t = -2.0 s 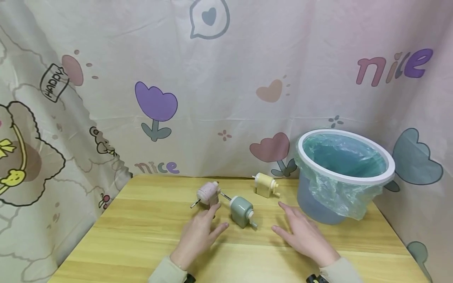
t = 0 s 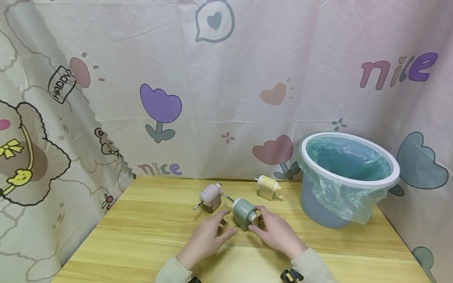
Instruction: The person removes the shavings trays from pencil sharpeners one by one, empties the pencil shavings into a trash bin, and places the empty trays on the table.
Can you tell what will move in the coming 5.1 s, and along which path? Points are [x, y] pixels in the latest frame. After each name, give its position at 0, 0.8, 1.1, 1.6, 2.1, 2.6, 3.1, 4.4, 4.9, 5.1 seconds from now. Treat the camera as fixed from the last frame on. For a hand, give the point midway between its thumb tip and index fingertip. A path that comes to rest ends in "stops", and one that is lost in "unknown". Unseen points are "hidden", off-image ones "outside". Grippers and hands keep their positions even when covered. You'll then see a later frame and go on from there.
green pencil sharpener with pencil: [244, 214] [243, 215] [241, 217] [241, 217] [243, 216] [238, 215] [238, 218] [251, 244] stops
left hand: [229, 223] [234, 218] [234, 218] [236, 218] [240, 218] [234, 213] [236, 215] [252, 244] stops
right hand: [247, 220] [250, 228] [249, 231] [250, 234] [259, 237] [265, 239] [265, 238] [259, 253] stops

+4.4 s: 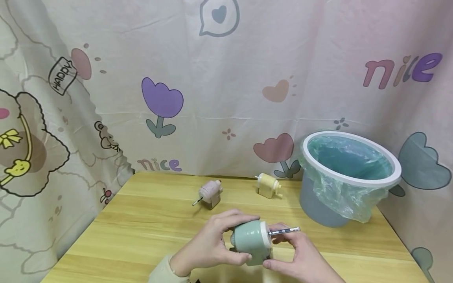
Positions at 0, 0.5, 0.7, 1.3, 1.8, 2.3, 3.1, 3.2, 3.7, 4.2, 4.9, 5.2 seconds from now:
green pencil sharpener with pencil: [251, 241] [253, 240] [253, 241] [254, 243] [254, 244] [254, 243] [254, 242] [252, 240] [249, 237] [248, 235] [243, 231] [242, 229]
clear gray shavings tray: hidden hidden hidden hidden [272, 251] [272, 250] [271, 248] [272, 246] [271, 244] [271, 242] [271, 236] [273, 233]
left hand: [252, 241] [250, 242] [251, 242] [252, 244] [252, 244] [251, 243] [251, 242] [249, 241] [247, 238] [246, 236] [241, 232] [239, 230]
right hand: [258, 250] [258, 249] [259, 250] [261, 252] [262, 253] [262, 251] [262, 250] [263, 249] [265, 245] [268, 243] [273, 240] [276, 237]

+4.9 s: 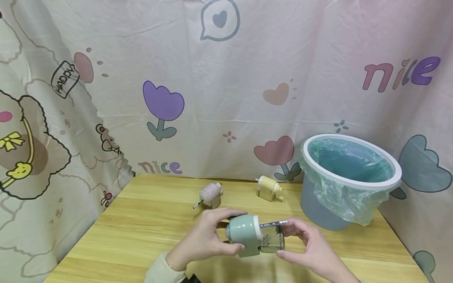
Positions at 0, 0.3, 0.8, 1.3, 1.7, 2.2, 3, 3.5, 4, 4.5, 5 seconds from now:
green pencil sharpener with pencil: [244, 233] [243, 232] [243, 236] [241, 239] [243, 244] [244, 246] [243, 246] [244, 248] [245, 249] [246, 248] [251, 252]
clear gray shavings tray: [272, 238] [273, 236] [278, 231] [288, 223] [289, 222] [291, 221] [292, 221] [292, 221] [292, 221] [294, 220] [299, 218]
left hand: [242, 234] [240, 233] [241, 237] [238, 242] [239, 247] [239, 249] [240, 249] [241, 251] [241, 252] [243, 252] [245, 226]
right hand: [274, 243] [277, 240] [280, 235] [289, 226] [291, 225] [293, 224] [295, 223] [296, 224] [295, 224] [297, 223] [303, 221]

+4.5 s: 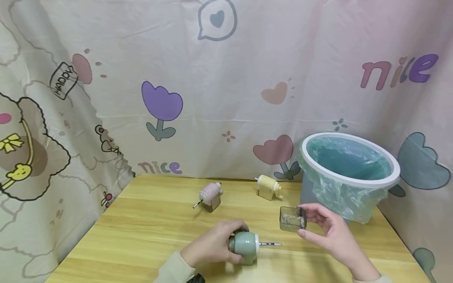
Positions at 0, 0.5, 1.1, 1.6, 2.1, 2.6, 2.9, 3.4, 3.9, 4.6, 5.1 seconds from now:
clear gray shavings tray: [293, 219] [297, 217] [336, 198] [367, 175] [373, 163] [369, 158] [366, 155] [361, 152] [352, 154] hidden hidden
left hand: [242, 251] [244, 225] [273, 169] [300, 156] [306, 152] stops
right hand: [296, 222] [302, 220] [342, 203] [374, 179] [382, 167] [371, 157] [360, 155] [357, 155] [347, 158] [345, 162] [346, 163]

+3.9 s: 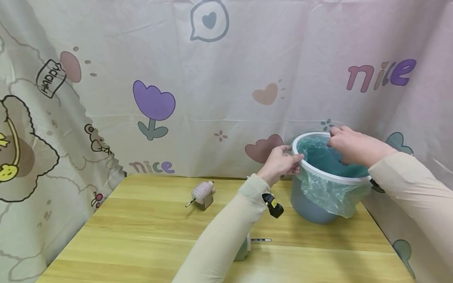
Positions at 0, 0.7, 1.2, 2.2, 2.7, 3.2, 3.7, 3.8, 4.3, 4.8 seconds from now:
clear gray shavings tray: [338, 153] hidden hidden [344, 147] [345, 150] [332, 169] [312, 196] [309, 199] [303, 211] [292, 221]
left hand: [295, 151] [295, 152] [295, 152] [288, 154] [275, 176] [255, 206] [244, 235] [242, 237] [238, 243] [234, 246]
right hand: [334, 157] [332, 160] [333, 161] [342, 149] [349, 155] [339, 174] [318, 202] [314, 206] [306, 216] [296, 223]

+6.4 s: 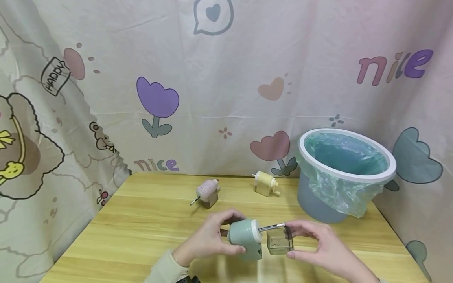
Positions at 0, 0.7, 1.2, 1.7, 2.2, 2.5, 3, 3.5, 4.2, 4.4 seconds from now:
green pencil sharpener with pencil: [245, 238] [248, 243] [251, 246] [253, 248] [254, 250] [254, 250] [253, 251] [248, 249] stops
clear gray shavings tray: [280, 240] [274, 246] [274, 250] [272, 254] [271, 257] hidden hidden hidden hidden hidden
left hand: [242, 239] [245, 243] [249, 247] [251, 250] [251, 252] [252, 252] [250, 253] [246, 251] stops
right hand: [282, 242] [275, 250] [270, 252] [264, 255] [262, 257] [261, 258] [262, 257] [271, 249] stops

